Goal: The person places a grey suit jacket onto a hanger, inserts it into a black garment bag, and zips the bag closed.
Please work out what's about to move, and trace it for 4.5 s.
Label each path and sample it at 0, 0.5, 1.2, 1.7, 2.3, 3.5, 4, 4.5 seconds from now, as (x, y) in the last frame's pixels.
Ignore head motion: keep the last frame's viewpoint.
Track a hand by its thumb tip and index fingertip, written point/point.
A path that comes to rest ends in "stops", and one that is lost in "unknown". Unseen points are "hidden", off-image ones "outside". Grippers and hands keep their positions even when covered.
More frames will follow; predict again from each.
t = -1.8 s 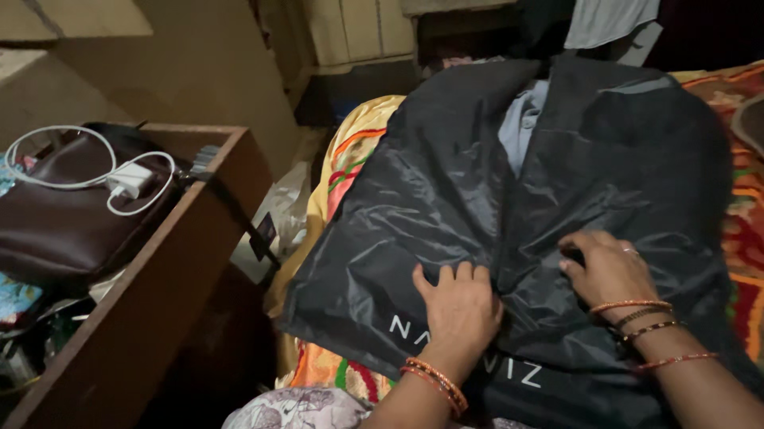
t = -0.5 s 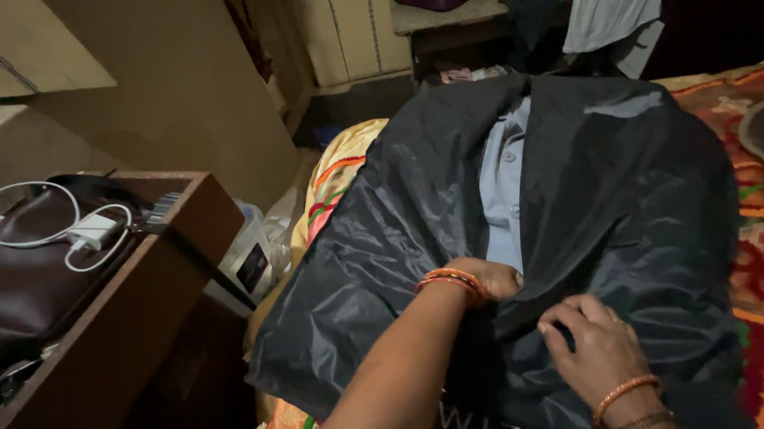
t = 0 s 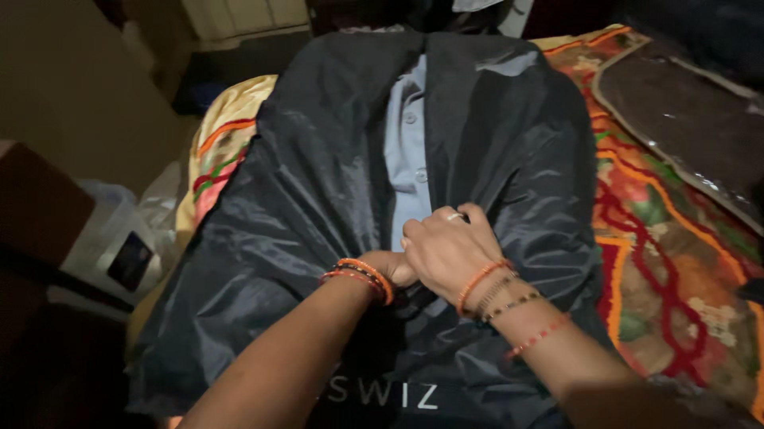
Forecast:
black garment bag: (400, 220) (395, 220) (389, 218) (381, 217) (403, 212) (397, 218) (401, 219) (413, 225)
grey suit jacket: (408, 161) (411, 171) (390, 166) (388, 148) (406, 152) (411, 171) stops
left hand: (436, 266)/(428, 274) (383, 265)/(374, 270) (336, 254)/(320, 252) (336, 252)/(321, 245) (347, 257)/(337, 245) (364, 285)/(355, 257) (391, 297)/(401, 281) (446, 259)/(435, 258)
right hand: (409, 244)/(418, 245) (422, 247)/(432, 241) (381, 272)/(384, 269) (358, 250)/(348, 223) (383, 280)/(385, 278) (443, 274)/(449, 271) (437, 260)/(454, 251) (463, 277)/(438, 251)

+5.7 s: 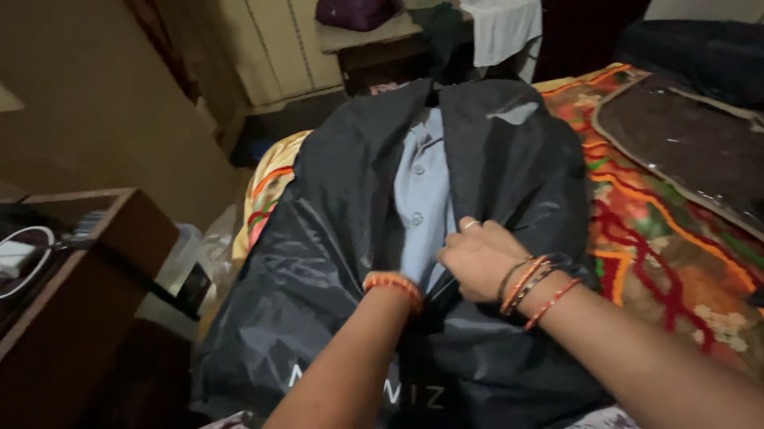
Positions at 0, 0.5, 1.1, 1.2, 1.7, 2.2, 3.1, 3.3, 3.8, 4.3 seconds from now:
black garment bag: (418, 250) (415, 239) (434, 233) (436, 231) (429, 234) (431, 237) (411, 249) (413, 251) stops
grey suit jacket: (424, 197) (424, 172) (414, 192) (414, 193) (411, 181) (415, 167) stops
left hand: (419, 293)/(409, 291) (430, 257)/(433, 235) (430, 313)/(435, 303) (429, 315)/(432, 305) (401, 325)/(397, 317) (400, 251)/(430, 236) (392, 369)/(371, 346) (382, 359)/(373, 332) (385, 360)/(375, 336) (402, 349)/(378, 335)
right hand: (471, 279)/(456, 265) (464, 276)/(453, 262) (471, 276)/(460, 268) (471, 278)/(460, 269) (477, 277)/(457, 243) (476, 290)/(455, 266) (405, 349)/(405, 328) (404, 354)/(403, 324) (404, 336)/(405, 322) (403, 331)/(406, 326)

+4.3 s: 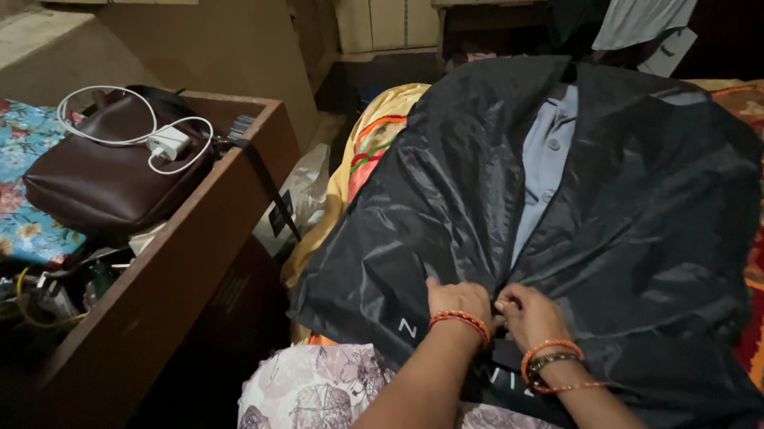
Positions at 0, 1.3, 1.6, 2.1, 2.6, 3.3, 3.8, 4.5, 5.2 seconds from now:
black garment bag: (531, 232) (527, 218) (526, 219) (524, 210) (528, 197) (526, 209) (529, 224) (529, 220) (566, 221)
grey suit jacket: (544, 161) (544, 161) (544, 161) (544, 161) (544, 161) (544, 161) (544, 161) (544, 161) (572, 117)
left hand: (502, 320)/(473, 301) (527, 239)/(507, 180) (533, 253)/(483, 191) (540, 256)/(483, 195) (543, 254)/(484, 195) (521, 256)/(507, 221) (472, 239)/(462, 230) (386, 248)/(331, 237) (423, 135)/(399, 145)
right hand: (500, 304)/(503, 301) (527, 223)/(531, 220) (524, 229)/(526, 227) (536, 213)/(529, 206) (541, 181)/(542, 174) (542, 254)/(555, 207) (506, 322)/(513, 296) (512, 296)/(518, 281) (556, 247)/(568, 256)

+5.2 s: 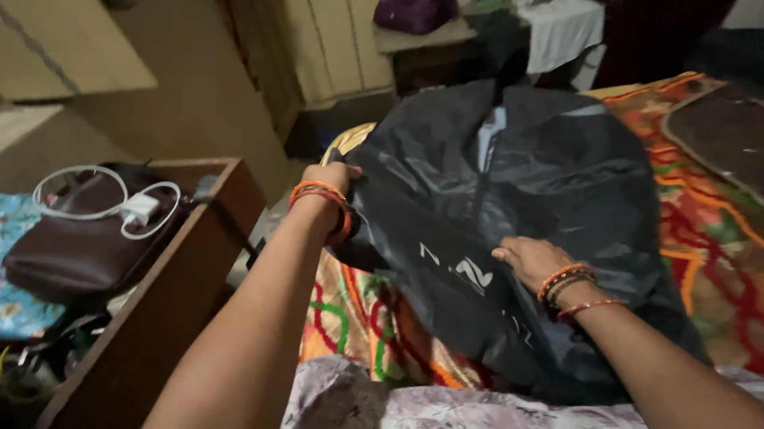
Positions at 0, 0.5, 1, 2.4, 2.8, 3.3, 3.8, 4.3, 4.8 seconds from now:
black garment bag: (495, 226) (543, 169) (611, 256) (533, 322) (530, 310) (528, 301) (529, 315) (529, 320) (528, 322)
grey suit jacket: (489, 137) (508, 122) (533, 155) (516, 197) stops
left hand: (360, 170)/(344, 182) (363, 107)/(365, 131) (338, 189)/(365, 205) (538, 313)/(531, 274) (540, 311)/(532, 280) (520, 315)/(519, 277) (533, 345)/(524, 291) (537, 345)/(532, 315) (536, 323)/(531, 306)
right hand: (494, 250)/(508, 257) (584, 150)/(606, 161) (672, 206)/(670, 211) (555, 246)/(554, 231) (537, 294)/(543, 242) (533, 299)/(525, 261) (536, 301)/(523, 266) (531, 299)/(527, 272) (533, 294)/(527, 274)

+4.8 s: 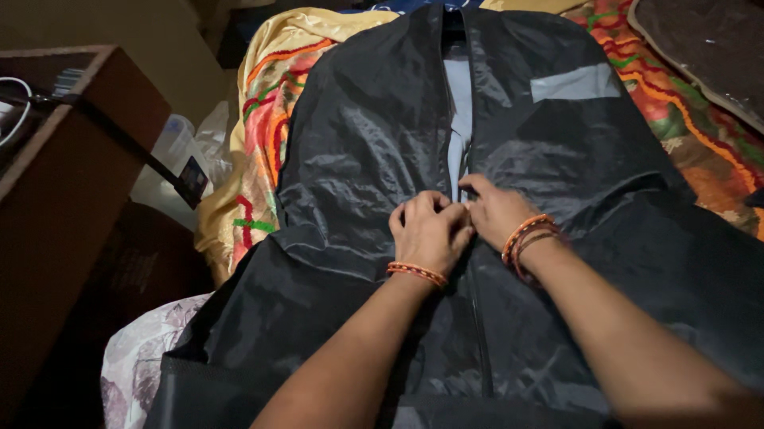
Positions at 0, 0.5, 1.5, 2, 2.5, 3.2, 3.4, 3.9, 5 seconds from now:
black garment bag: (463, 232) (464, 234) (466, 230) (468, 211) (473, 204) (466, 196) (471, 199) (466, 192) (467, 175)
left hand: (471, 233)/(466, 217) (465, 216)/(445, 206) (471, 251)/(458, 248) (472, 224)/(454, 222) (484, 205)/(423, 138) (481, 212)/(420, 142) (485, 212)/(421, 142) (487, 212)/(423, 142) (467, 148)/(437, 92)
right hand: (471, 204)/(467, 185) (461, 205)/(463, 204) (468, 157)/(472, 156) (476, 165)/(479, 158) (472, 162)/(476, 151) (472, 149)/(471, 143) (470, 149)/(470, 143) (467, 109)/(464, 107) (467, 130)/(468, 124)

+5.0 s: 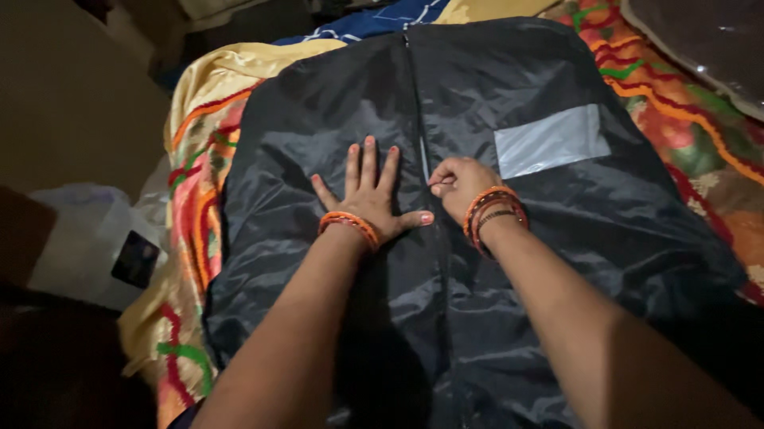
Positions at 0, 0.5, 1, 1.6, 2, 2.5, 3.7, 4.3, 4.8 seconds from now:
black garment bag: (442, 250) (440, 242) (439, 224) (430, 206) (436, 214) (431, 204) (434, 173) stops
left hand: (435, 222)/(390, 149) (449, 228)/(387, 147) (449, 229)/(389, 148) (451, 227)/(389, 148) (447, 224)/(390, 147) (418, 163)/(383, 83) stops
right hand: (435, 190)/(435, 181) (433, 185)/(431, 181) (427, 131)/(423, 129) (418, 58)/(417, 59) (419, 106)/(417, 69) (414, 102)/(420, 86) (425, 46)/(426, 34) stops

